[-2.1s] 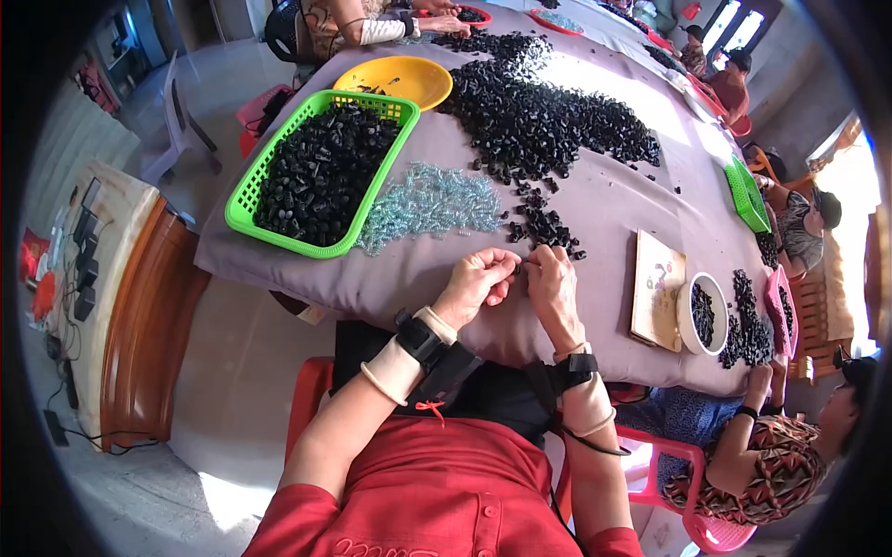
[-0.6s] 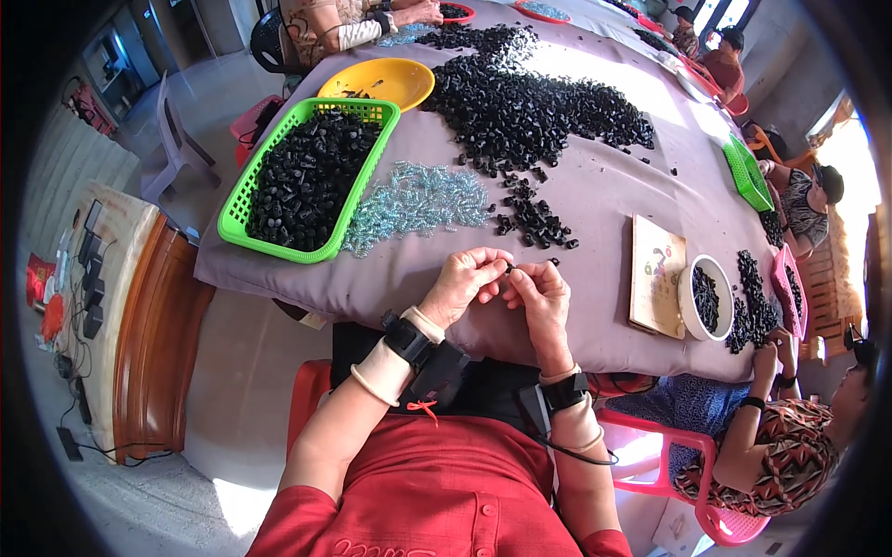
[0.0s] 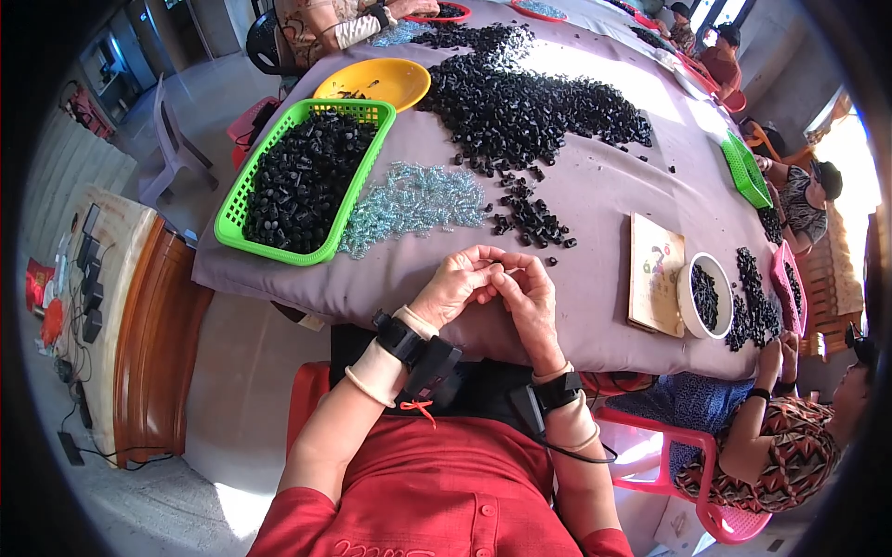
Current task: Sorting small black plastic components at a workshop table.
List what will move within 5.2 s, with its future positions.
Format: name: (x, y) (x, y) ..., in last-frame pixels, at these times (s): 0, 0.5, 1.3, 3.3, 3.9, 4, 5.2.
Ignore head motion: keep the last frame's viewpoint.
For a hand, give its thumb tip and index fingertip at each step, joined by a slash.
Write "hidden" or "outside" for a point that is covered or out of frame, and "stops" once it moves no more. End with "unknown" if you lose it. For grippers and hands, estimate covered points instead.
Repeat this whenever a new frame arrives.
small black plastic component: (496, 265) (499, 271) (481, 251) hidden hidden hidden hidden
small black plastic component: hidden hidden hidden hidden (507, 228) (507, 230) (511, 271)
left hand: (497, 267)/(504, 257) (495, 267)/(499, 259) (484, 250)/(478, 239) (518, 232)/(520, 225) (506, 236)/(507, 235) (505, 240)/(508, 239) (506, 263)/(509, 263)
right hand: (497, 275)/(503, 263) (494, 282)/(493, 267) (510, 275)/(509, 254) (511, 276)/(510, 272) (524, 273)/(524, 270) (523, 273)/(524, 270) (508, 277)/(514, 276)

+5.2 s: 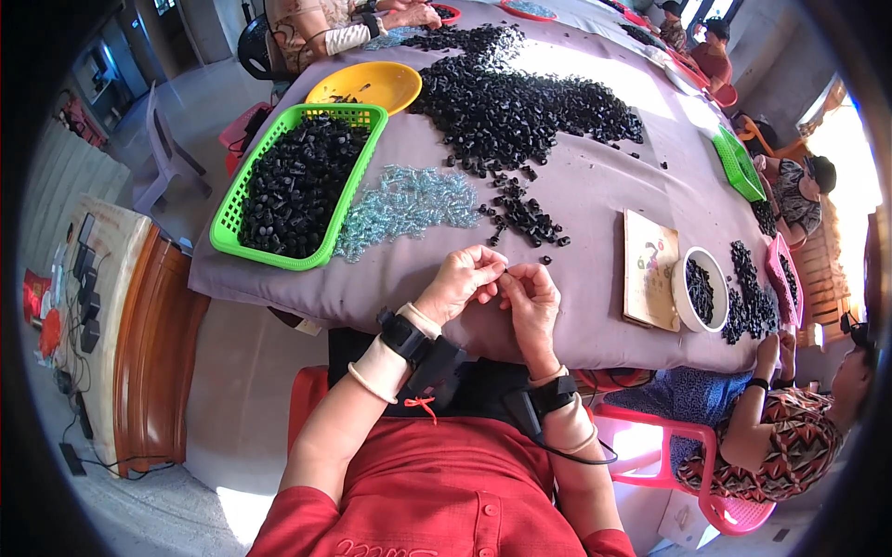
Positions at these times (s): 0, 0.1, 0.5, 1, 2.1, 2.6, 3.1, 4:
small black plastic component: (545, 259) (545, 259) (543, 257) (510, 272) hidden hidden hidden hidden
left hand: (499, 262)/(502, 262) (497, 263)/(501, 263) (493, 259)/(498, 257) (495, 261)/(500, 257) (494, 264)/(502, 258) (493, 265)/(496, 257) (498, 270)/(500, 259) (451, 217)/(449, 217)
right hand: (502, 276)/(508, 275) (505, 274)/(511, 273) (550, 263)/(552, 257) (516, 271)/(512, 269) (498, 274)/(501, 265) (492, 275)/(490, 256) (493, 274)/(493, 269) (507, 268)/(502, 259)

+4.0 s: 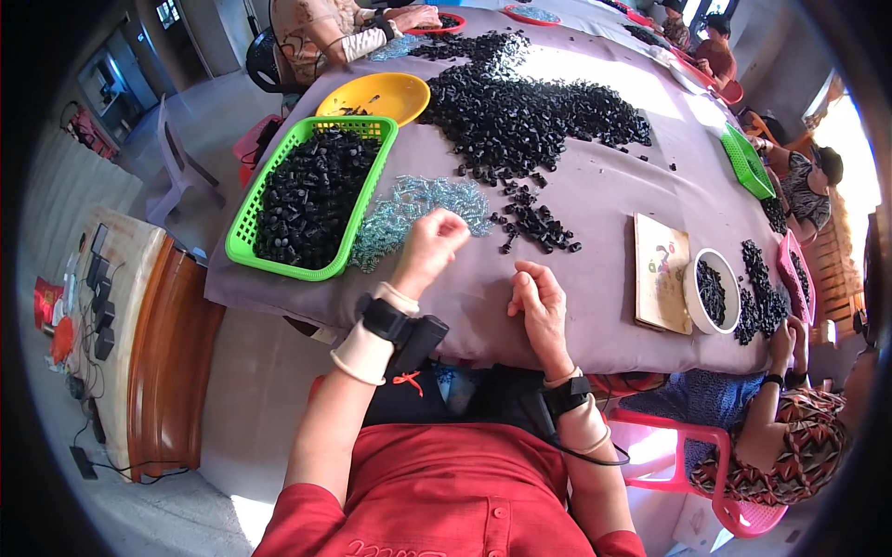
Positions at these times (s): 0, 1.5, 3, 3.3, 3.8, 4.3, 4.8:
left hand: (465, 226)/(463, 226) (528, 239)/(526, 237) (496, 244)/(491, 240) (503, 258)/(500, 255) (509, 278)/(505, 269) (509, 285)/(514, 276) (506, 284)/(507, 273)

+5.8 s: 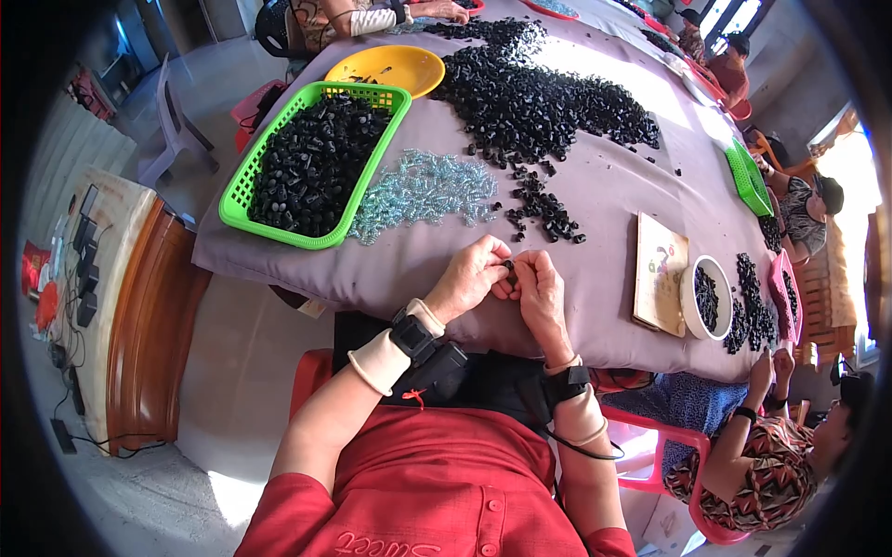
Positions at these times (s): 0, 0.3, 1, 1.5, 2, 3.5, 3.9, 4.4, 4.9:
left hand: (506, 267)/(508, 257) (507, 267)/(510, 258) (508, 267)/(511, 258) (508, 266)/(511, 258) (507, 266)/(511, 257) (502, 252)/(505, 250) stops

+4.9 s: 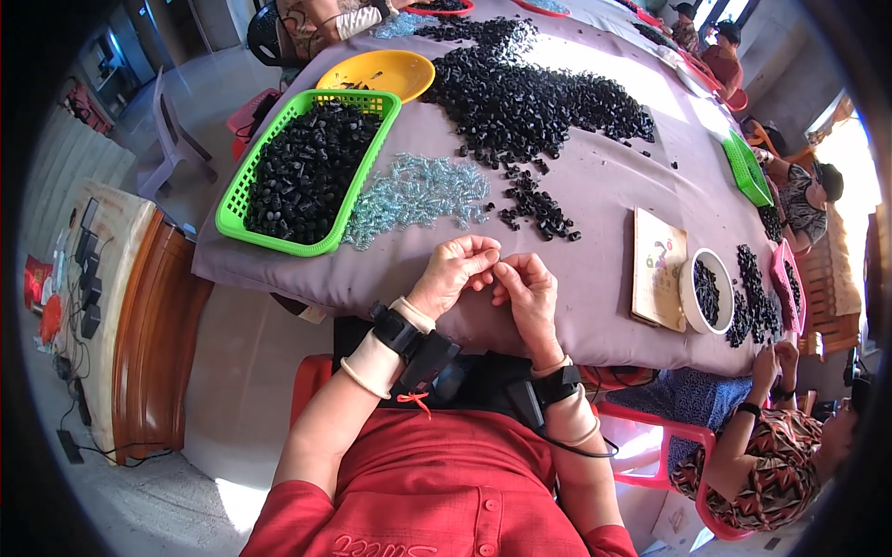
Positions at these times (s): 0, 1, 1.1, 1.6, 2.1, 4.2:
left hand: (492, 251)/(499, 248) (496, 259)/(498, 253) (495, 257)/(499, 254) (497, 265)/(499, 253) (492, 255)/(496, 251) (477, 231)/(478, 212)
right hand: (499, 265)/(504, 267) (489, 273)/(489, 252) (490, 273)/(490, 252) (492, 267)/(491, 261) (519, 230)/(524, 225) (543, 226)/(542, 225)

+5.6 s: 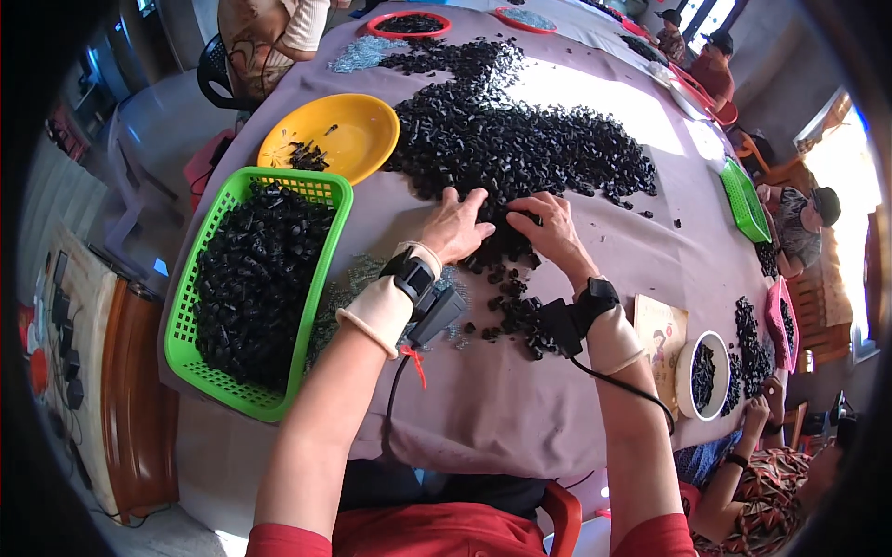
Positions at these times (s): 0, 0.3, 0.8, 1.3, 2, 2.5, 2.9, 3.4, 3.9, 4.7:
bunch of black plastic components: (499, 234) (513, 281) (542, 344) (537, 343) (525, 348) (532, 340) stops
left hand: (488, 228)/(479, 193) (503, 267)/(504, 237) (522, 339)/(528, 301) (517, 366)/(525, 343) (411, 344)/(414, 336) (413, 357)/(414, 349) (417, 367)/(426, 364) (438, 355)/(443, 347) (426, 360)/(424, 358) (448, 355)/(446, 352)
right hand: (514, 220)/(515, 206) (519, 259)/(522, 245) (542, 325)/(543, 310) (505, 258)/(510, 235) (498, 328)/(495, 321) (469, 388)/(466, 379) (483, 387)/(478, 380) stops

